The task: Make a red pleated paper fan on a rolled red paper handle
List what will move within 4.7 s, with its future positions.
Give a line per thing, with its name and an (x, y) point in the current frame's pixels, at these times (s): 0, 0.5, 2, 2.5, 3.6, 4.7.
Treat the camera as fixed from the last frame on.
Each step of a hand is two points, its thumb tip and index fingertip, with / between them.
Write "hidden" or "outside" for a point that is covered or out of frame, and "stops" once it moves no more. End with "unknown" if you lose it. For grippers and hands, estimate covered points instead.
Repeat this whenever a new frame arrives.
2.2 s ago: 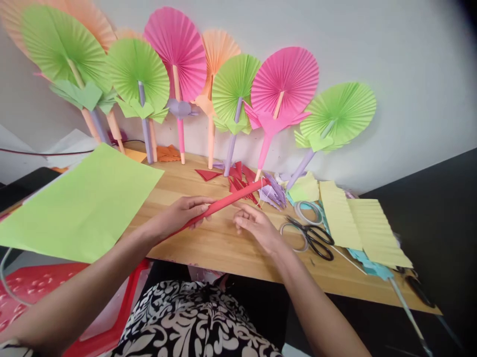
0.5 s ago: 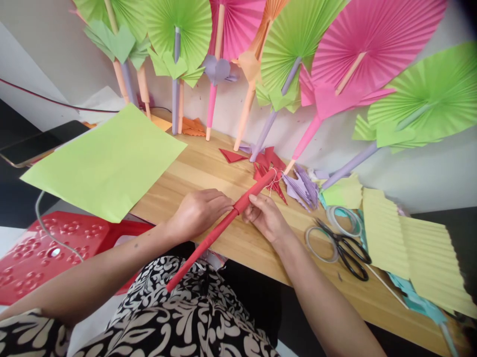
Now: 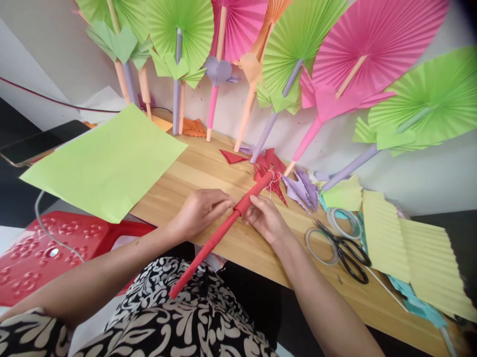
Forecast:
red pleated paper fan with rolled handle: (231, 219) (234, 205) (225, 203) (222, 196) (206, 191) (211, 188)
left hand: (233, 201)/(232, 207) (231, 216)/(231, 210) (216, 209)/(216, 201) (202, 202)/(202, 195) (197, 198)/(197, 189) (199, 194)/(197, 186)
right hand: (249, 197)/(248, 208) (254, 196)/(246, 196) (265, 191)/(257, 188) (297, 184)/(287, 181) (329, 183)/(323, 182) (329, 179)/(319, 186)

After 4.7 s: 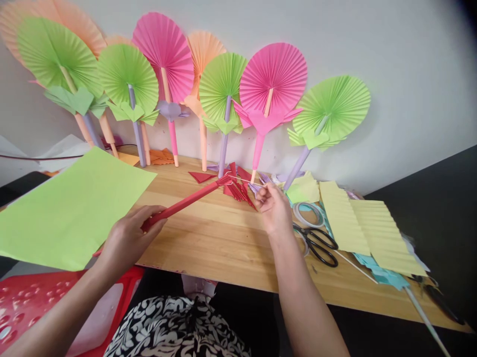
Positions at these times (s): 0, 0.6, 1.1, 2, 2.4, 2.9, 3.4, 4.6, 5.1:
red pleated paper fan with rolled handle: (173, 210) (178, 218) (198, 248) (203, 236) (203, 239) (202, 217) (213, 220) (213, 225) (211, 218)
left hand: (164, 218)/(163, 211) (175, 224)/(174, 217) (204, 230)/(208, 224) (218, 214)/(222, 214) (219, 216)/(224, 216) (217, 190)/(221, 196) (233, 196)/(230, 200) (232, 196)/(228, 200) (221, 182)/(219, 187)
right hand: (269, 181)/(267, 188) (241, 190)/(239, 194) (242, 191)/(240, 196) (253, 187)/(252, 194) (244, 190)/(243, 196) (261, 182)/(260, 194) (266, 180)/(262, 177) (243, 189)/(244, 197) (231, 198)/(226, 204)

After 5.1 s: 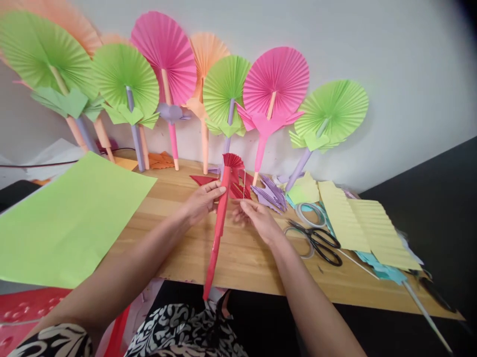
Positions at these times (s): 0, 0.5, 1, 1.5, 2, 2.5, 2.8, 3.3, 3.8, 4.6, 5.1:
red pleated paper fan with rolled handle: (219, 224) (223, 210) (226, 205) (224, 206) (223, 218) (230, 222) (228, 221) (229, 219) (228, 218) (236, 212) (235, 213)
left hand: (229, 188)/(226, 192) (218, 177)/(218, 180) (226, 186)/(230, 185) (222, 180)/(228, 179) (229, 191)/(235, 191) (234, 194)/(237, 197) (231, 192)/(232, 194) (230, 192)/(232, 194) (230, 192)/(231, 193) (207, 165)/(208, 168) (210, 155)/(210, 157)
right hand: (239, 203)/(233, 208) (225, 253)/(221, 249) (225, 244)/(221, 241) (223, 245)/(219, 241) (272, 196)/(266, 191) (256, 180)/(254, 183) (242, 198)/(237, 197) (237, 203)/(231, 202) (230, 208)/(228, 201) (238, 210)/(235, 199) (236, 211)/(234, 201)

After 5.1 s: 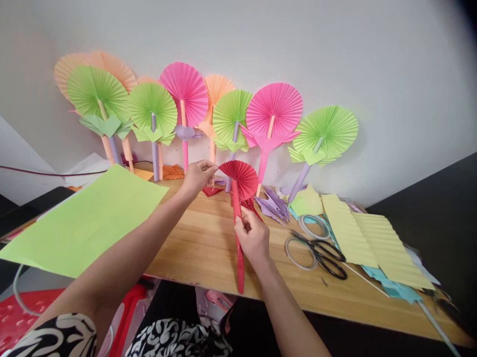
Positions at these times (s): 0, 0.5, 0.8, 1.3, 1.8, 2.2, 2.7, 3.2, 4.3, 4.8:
red pleated paper fan with rolled handle: (238, 220) (239, 220) (239, 219) (238, 219) (236, 218) (236, 219) (236, 220) (235, 224) (240, 231) (238, 234)
black scissors: (321, 253) (321, 253) (321, 253) (321, 253) (321, 253) (321, 253) (321, 253) (321, 253) (331, 254) (276, 249)
left hand: (217, 168)/(217, 170) (231, 200)/(224, 204) (236, 202)/(227, 209) (238, 204)/(228, 214) (236, 207)/(228, 213) (236, 208)/(231, 213) (236, 208)/(226, 215) (233, 208)/(222, 214) (240, 217)/(232, 223) (240, 218)/(235, 225)
right hand: (239, 218)/(237, 209) (240, 218)/(239, 208) (240, 218)/(238, 208) (240, 218)/(237, 209) (238, 218)/(235, 210) (237, 219)/(234, 213) (236, 220)/(233, 215) (238, 240)/(234, 234) (325, 257)/(319, 235) (268, 253)/(258, 240)

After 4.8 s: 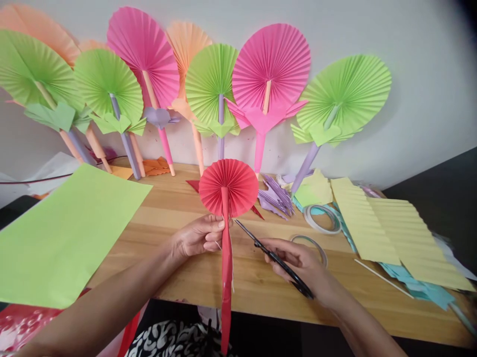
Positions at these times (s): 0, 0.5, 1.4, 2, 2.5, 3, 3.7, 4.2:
red pleated paper fan with rolled handle: (227, 243) (226, 246) (224, 248) (234, 246) (220, 226) (222, 239) (237, 243) (239, 245)
black scissors: (276, 258) (272, 260) (300, 245) (306, 243) (306, 243) (306, 243) (302, 242) (300, 240)
left hand: (228, 223)/(224, 230) (227, 227)/(221, 234) (226, 222)/(219, 228) (234, 229)/(225, 237) (206, 279)/(218, 258) (199, 197)/(204, 195) (215, 210)/(216, 210) (212, 207)/(213, 209)
right hand: (266, 264)/(255, 244) (262, 266)/(251, 246) (301, 250)/(294, 231) (234, 224)/(232, 224) (221, 227)/(221, 230) (224, 238)/(220, 238) (313, 242)/(304, 240) (307, 234)/(301, 228)

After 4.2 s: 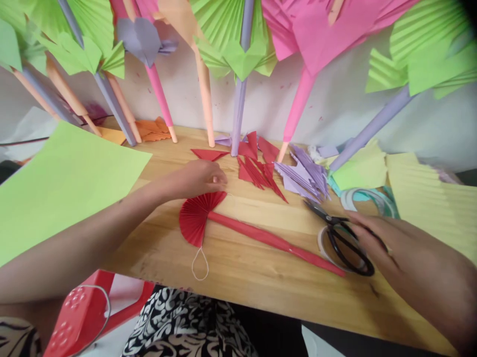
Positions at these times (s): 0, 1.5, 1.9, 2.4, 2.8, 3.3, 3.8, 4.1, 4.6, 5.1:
red pleated paper fan with rolled handle: (255, 233) (246, 230) (240, 226) (244, 227) (246, 229) (246, 229) (244, 230) (244, 230) (250, 235) (250, 235)
black scissors: (340, 236) hidden (265, 227) (277, 232) (262, 221) (246, 216) (244, 217) (243, 217) (251, 213) (289, 252)
left hand: (222, 185)/(223, 187) (226, 190)/(229, 188) (229, 185)/(234, 185) (225, 188)/(226, 193) (229, 185)/(229, 188) (230, 185)/(230, 188) (230, 186)/(230, 189) (230, 186)/(229, 190) (233, 168)/(236, 168) (147, 263)/(172, 256)

